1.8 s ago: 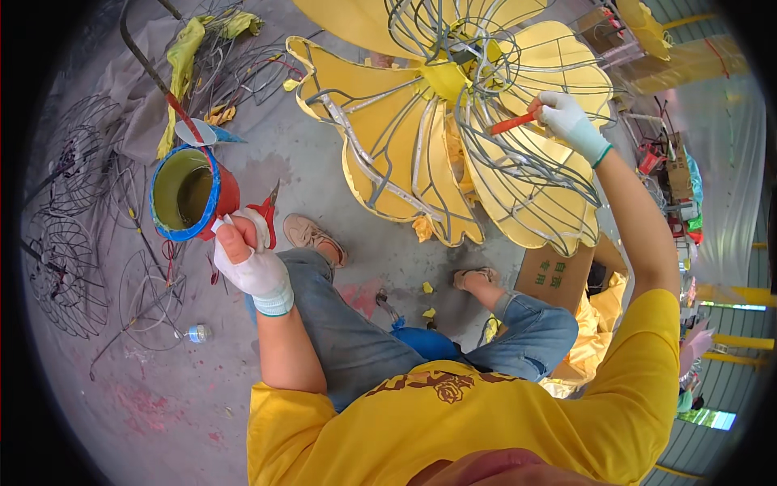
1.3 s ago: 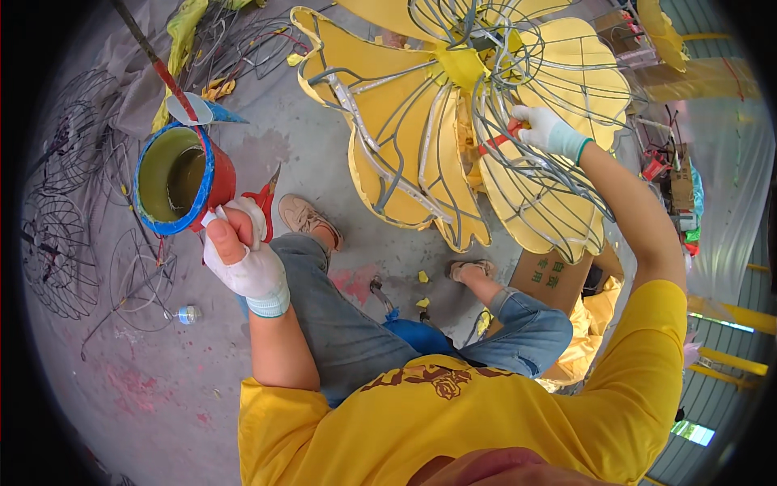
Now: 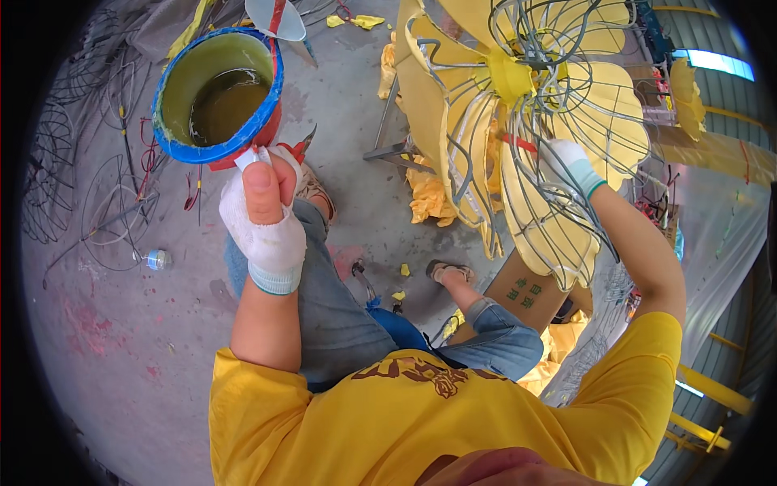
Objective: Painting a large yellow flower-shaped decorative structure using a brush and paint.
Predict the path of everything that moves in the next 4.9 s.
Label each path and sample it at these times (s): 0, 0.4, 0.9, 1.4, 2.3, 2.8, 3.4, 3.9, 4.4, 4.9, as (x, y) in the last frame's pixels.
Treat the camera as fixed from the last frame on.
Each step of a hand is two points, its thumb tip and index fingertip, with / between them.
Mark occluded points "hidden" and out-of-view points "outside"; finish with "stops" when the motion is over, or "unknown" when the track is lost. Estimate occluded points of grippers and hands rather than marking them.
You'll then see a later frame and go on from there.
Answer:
red paint cup with blue rim: (221, 100) (225, 97) (225, 97) (224, 96) (227, 102) (241, 92) (255, 94) (247, 94) (251, 93) (254, 92)
red-handled paintbrush: (522, 143) (534, 148) (518, 148) (607, 156) (518, 199) (529, 228) (550, 254) (520, 212) (511, 204) (527, 244)
left hand: (251, 164)/(271, 203) (259, 160)/(277, 198) (255, 161)/(289, 196) (258, 143)/(277, 180) (245, 124)/(273, 164) (252, 127)/(281, 165) (265, 123)/(284, 169) (260, 131)/(283, 167) unknown
right hand: (545, 157)/(544, 155) (552, 159)/(553, 154) (541, 165)/(541, 161) (626, 176)/(620, 173) (522, 207)/(530, 202) (539, 240)/(549, 236) (574, 241)/(569, 248) (537, 210)/(541, 213) (518, 216)/(527, 211) (537, 248)/(547, 249)

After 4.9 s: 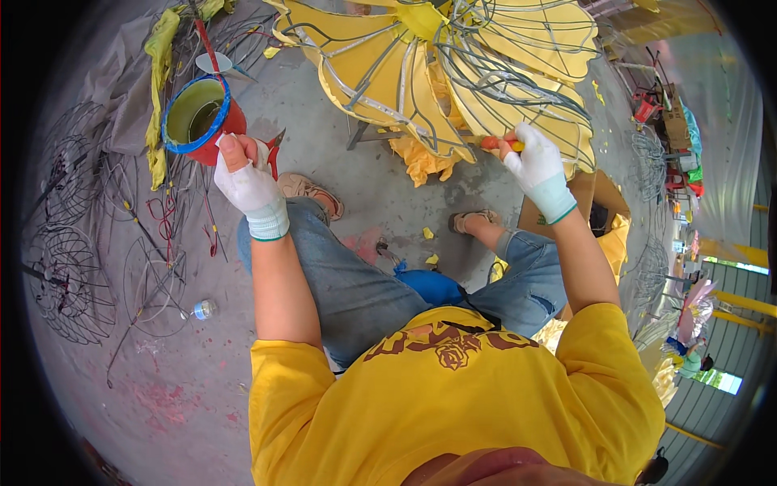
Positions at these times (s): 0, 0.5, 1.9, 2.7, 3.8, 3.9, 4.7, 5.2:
red paint cup with blue rim: (203, 119) (206, 118) (218, 111) hidden (212, 119) (206, 122) (208, 124) (205, 132)
red-handled paintbrush: (493, 143) (537, 162) (505, 192) (550, 194) (498, 117) (496, 122) (539, 158) (574, 182)
right hand: (504, 143)/(516, 141) (556, 154)/(564, 164) (518, 217)/(526, 207) (570, 203)/(566, 211) (507, 116)/(515, 121) (502, 116)/(511, 121) (551, 140)/(555, 147) (580, 191)/(581, 196)

